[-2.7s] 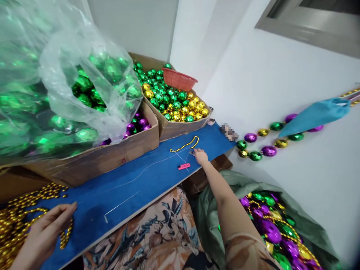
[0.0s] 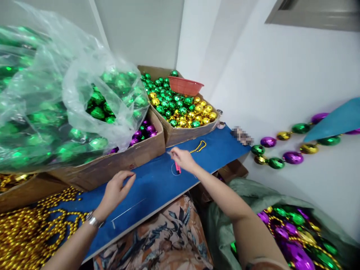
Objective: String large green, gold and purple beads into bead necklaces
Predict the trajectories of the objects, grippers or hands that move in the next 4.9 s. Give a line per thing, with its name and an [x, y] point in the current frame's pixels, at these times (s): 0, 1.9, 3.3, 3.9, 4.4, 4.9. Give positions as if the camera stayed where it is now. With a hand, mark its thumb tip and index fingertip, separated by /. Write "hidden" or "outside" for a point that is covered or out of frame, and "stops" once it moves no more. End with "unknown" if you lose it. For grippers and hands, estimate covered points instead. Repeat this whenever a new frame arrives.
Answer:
short gold bead strand: [199, 146] hidden [193, 161] [192, 167] [180, 171] [165, 175]
pink thread snips: [171, 154] outside [230, 172] [220, 164] [198, 163] [203, 167]
right hand: [173, 155]/[172, 153] outside [231, 176]/[228, 172] [220, 168]/[219, 163] [198, 165]/[197, 161] [176, 167]/[178, 164]

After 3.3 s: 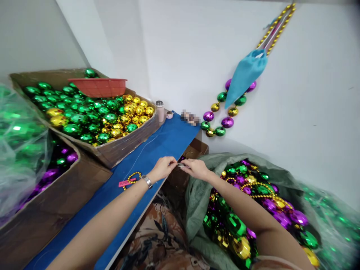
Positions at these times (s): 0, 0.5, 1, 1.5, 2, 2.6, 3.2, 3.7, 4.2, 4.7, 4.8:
short gold bead strand: [134, 176] [137, 182] [119, 197] [96, 216] [64, 243] [75, 239] stops
pink lighter: [127, 182] [127, 182] [127, 182] [124, 185] [154, 164] [159, 162] stops
pink thread snips: [182, 164] [173, 159] [155, 167] [162, 168] stops
long metal needle: outside outside outside outside outside outside [98, 248] [88, 256] [89, 258] [89, 262] [89, 261]
left hand: [176, 164]/[178, 167] [140, 169]/[140, 171] unknown
right hand: [182, 168]/[180, 164] [173, 163]/[172, 157] [154, 170]/[153, 166] [129, 186]/[132, 180] [152, 164]/[154, 161] outside outside outside outside outside outside

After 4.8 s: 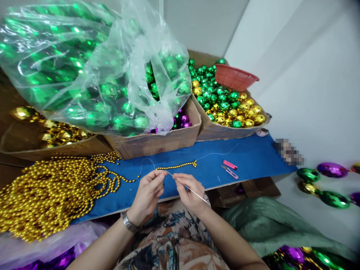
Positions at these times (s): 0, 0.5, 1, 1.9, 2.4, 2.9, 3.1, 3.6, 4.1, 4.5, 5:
short gold bead strand: [175, 167] [175, 167] [175, 167] [227, 144] [210, 152] [213, 150] stops
long metal needle: [193, 191] [192, 194] [191, 191] outside [211, 133] [210, 146] [209, 149] [205, 153] [201, 147] [197, 144] [206, 145]
clear plastic bag of green beads: [98, 69] [98, 69] [98, 69] [98, 69] [98, 69] [113, 57] [114, 61] [129, 47] [143, 52] stops
left hand: [165, 174]/[166, 175] [165, 172]/[168, 174] [167, 171]/[165, 173] [185, 157]/[181, 161] [181, 168]/[180, 169] [170, 114]/[170, 110] [159, 107]/[162, 97] [174, 108]/[172, 107] [189, 122]/[187, 121] [188, 127]/[187, 122] [189, 114]/[191, 106]
right hand: [179, 182]/[176, 181] [177, 184]/[174, 181] [176, 182]/[172, 180] outside/[298, 28] [211, 137]/[205, 139] [214, 157]/[205, 156] [214, 161]/[205, 160] [211, 163]/[203, 160] [212, 160]/[205, 160] [205, 157]/[200, 157] [217, 158]/[210, 154]

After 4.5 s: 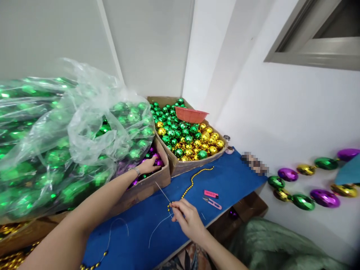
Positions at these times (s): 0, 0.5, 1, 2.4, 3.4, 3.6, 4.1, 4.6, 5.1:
long metal needle: [165, 195] [173, 194] [167, 207] [203, 183] [174, 198] [172, 199] [162, 211] [163, 215] [161, 221]
large purple bead: [157, 161] [150, 169] [145, 197] [231, 228] hidden hidden hidden hidden hidden
large purple bead: hidden hidden hidden hidden [150, 160] [143, 170] [141, 197] [150, 209] [154, 216]
left hand: [160, 169]/[159, 163] [148, 169]/[152, 157] [140, 194]/[144, 190] [231, 232]/[225, 225] [152, 165]/[151, 158] [141, 167]/[146, 162] [134, 193]/[141, 190] [149, 211]/[148, 196] [154, 224]/[152, 203]
right hand: [176, 209]/[171, 209] [186, 207]/[180, 203] [184, 217]/[177, 215] [217, 192]/[214, 189] [188, 209]/[182, 207] [186, 211]/[179, 208] [179, 221]/[173, 219] [174, 221]/[169, 220] [171, 224]/[166, 223]

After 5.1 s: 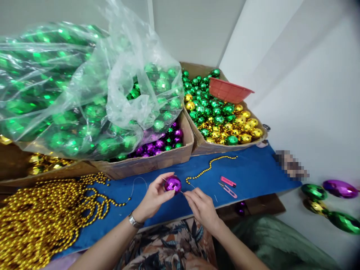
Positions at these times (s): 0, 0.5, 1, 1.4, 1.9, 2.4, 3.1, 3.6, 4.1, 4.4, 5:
long metal needle: [180, 191] [167, 189] [162, 193] [162, 193] [163, 192] [182, 191] [196, 181] [196, 172] [196, 174] [204, 170] [201, 170]
large purple bead: [173, 185] [172, 192] [166, 196] [168, 196] [169, 196] [176, 191] [191, 189] stops
small gold bead: hidden hidden [139, 186] [149, 185] [153, 185] [171, 186] hidden hidden hidden hidden hidden
left hand: [176, 192]/[174, 174] [112, 186]/[115, 186] [138, 184]/[140, 182] [149, 184]/[149, 184] [152, 185]/[151, 184] [171, 186]/[171, 186] [221, 140]/[219, 139] [224, 138]/[212, 132] [225, 140]/[212, 134] [224, 140]/[211, 134] [230, 132]/[227, 120]
right hand: [190, 197]/[184, 194] [183, 199]/[177, 197] [178, 202]/[174, 202] [180, 203]/[175, 202] [184, 202]/[178, 200] [186, 197]/[182, 193] [199, 184]/[190, 184] [204, 188]/[194, 187] [204, 187]/[195, 185] [207, 185]/[199, 183] [208, 187]/[200, 181]

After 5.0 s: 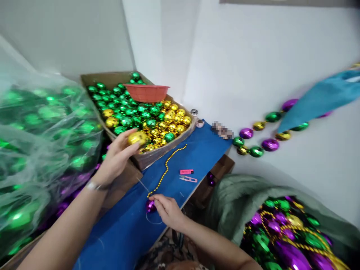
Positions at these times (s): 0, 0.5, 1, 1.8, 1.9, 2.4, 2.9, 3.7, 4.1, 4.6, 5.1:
long metal needle: [145, 187] [140, 196] [143, 195] [145, 193] [147, 192] [143, 203] [127, 229] [135, 235] stops
large gold bead: [137, 139] [115, 188] hidden hidden hidden [114, 237] outside hidden hidden hidden hidden
large green bead: hidden hidden hidden hidden [149, 133] [122, 219] [101, 227] [104, 236] [110, 239] stops
left hand: [140, 143]/[138, 130] [111, 186]/[114, 174] unknown
right hand: [156, 202]/[149, 200] [153, 211]/[146, 208] [154, 212]/[147, 210] [157, 208]/[151, 209] [158, 206]/[151, 207] [154, 216]/[148, 214] [148, 234]/[140, 232] [149, 239]/[143, 237] [149, 235]/[143, 234] stops

